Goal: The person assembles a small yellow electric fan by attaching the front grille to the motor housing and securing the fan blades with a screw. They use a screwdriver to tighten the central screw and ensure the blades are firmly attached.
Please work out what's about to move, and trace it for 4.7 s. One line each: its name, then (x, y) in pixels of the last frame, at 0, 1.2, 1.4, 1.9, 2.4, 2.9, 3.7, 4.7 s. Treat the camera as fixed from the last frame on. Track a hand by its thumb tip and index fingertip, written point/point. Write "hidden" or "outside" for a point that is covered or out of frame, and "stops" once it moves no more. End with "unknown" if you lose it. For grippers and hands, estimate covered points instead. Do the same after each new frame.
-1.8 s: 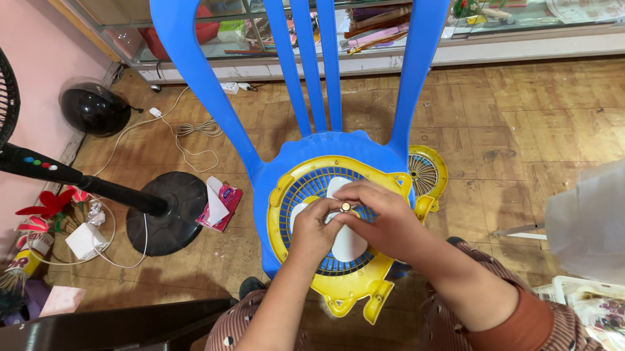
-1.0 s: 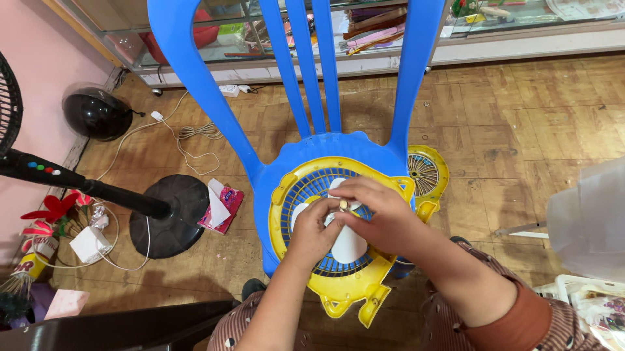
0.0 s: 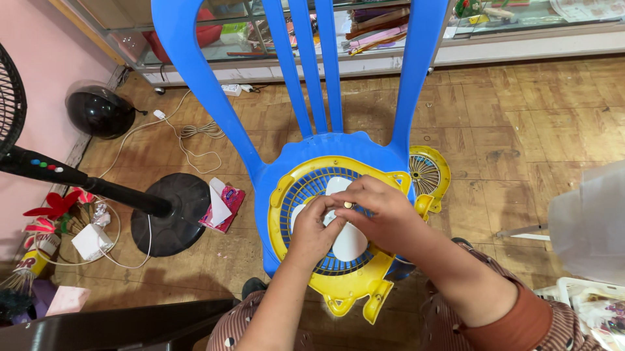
left hand: (345, 218)/(342, 205) (343, 222)/(340, 210) (345, 223)/(342, 212) (335, 219)/(342, 200) (330, 213)/(334, 200) (348, 223)/(344, 207) stops
right hand: (342, 216)/(334, 198) (336, 224)/(325, 209) (342, 220)/(325, 200) (345, 218)/(332, 199) (351, 206)/(345, 188) (351, 221)/(329, 208) (349, 216)/(331, 202) (343, 226)/(332, 205)

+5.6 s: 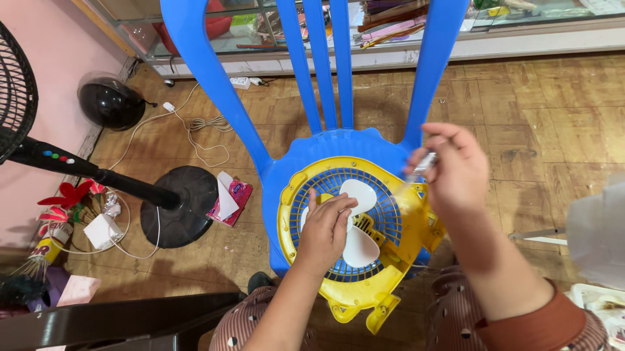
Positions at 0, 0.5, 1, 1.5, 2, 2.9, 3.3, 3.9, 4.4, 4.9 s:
small screwdriver: (418, 171) (397, 174) (381, 179) (367, 195) (364, 198) (351, 212) (351, 212) hidden hidden hidden
left hand: (347, 212)/(352, 204) (338, 211)/(342, 191) (341, 210)/(344, 195) (341, 210)/(344, 194) (341, 210)/(344, 194) (356, 220)/(353, 206) stops
right hand: (435, 138)/(428, 127) (392, 179)/(380, 161) (376, 183)/(370, 170) (363, 188)/(362, 175) (357, 195)/(359, 182) (351, 226)/(350, 204) (353, 223)/(339, 205) (353, 219)/(339, 207) (355, 217)/(338, 204) (351, 222)/(340, 208)

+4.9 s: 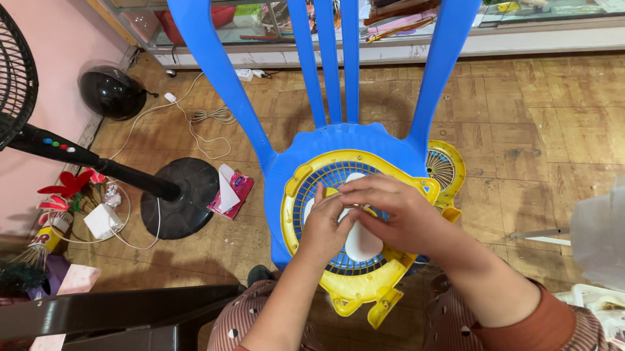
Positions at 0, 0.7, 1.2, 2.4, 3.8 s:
yellow fan housing with white blades: (351, 217) (350, 219) (350, 219) (352, 221) (362, 230)
small screwdriver: hidden hidden (373, 184) (429, 156) (458, 192)
left hand: (359, 212)/(359, 201) (360, 214)/(358, 200) (350, 207)/(357, 193) (340, 205)/(343, 190) (316, 225)/(293, 199)
right hand: (357, 216)/(346, 202) (363, 215)/(348, 201) (387, 167)/(378, 153) (412, 156)/(416, 149) (439, 191)/(433, 186)

